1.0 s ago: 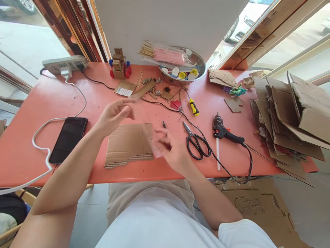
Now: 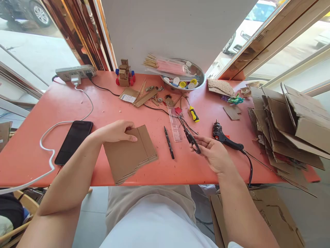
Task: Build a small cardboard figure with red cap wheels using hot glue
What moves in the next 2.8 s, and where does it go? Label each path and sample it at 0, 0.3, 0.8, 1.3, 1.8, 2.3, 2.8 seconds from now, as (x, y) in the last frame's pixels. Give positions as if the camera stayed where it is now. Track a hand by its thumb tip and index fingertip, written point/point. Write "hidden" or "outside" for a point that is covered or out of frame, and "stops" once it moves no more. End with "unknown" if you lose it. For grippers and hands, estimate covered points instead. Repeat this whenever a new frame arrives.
brown cardboard sheet: (130, 152) (136, 109) (130, 96) (157, 103) (136, 81) (151, 97) (152, 97)
black-handled scissors: (190, 136) (189, 124) (164, 119) (186, 113) (181, 113) (163, 133) (163, 135)
left hand: (137, 140)/(128, 136) (126, 102)/(123, 103) (115, 101)/(111, 99) (140, 112)/(138, 113) (137, 109)/(128, 108) (152, 126)/(141, 124) (152, 128)/(144, 124)
right hand: (189, 146)/(190, 141) (196, 129)/(176, 131) (164, 128)/(153, 129) (165, 118)/(166, 120) (182, 116)/(166, 127) (156, 135)/(155, 145) (151, 138)/(153, 145)

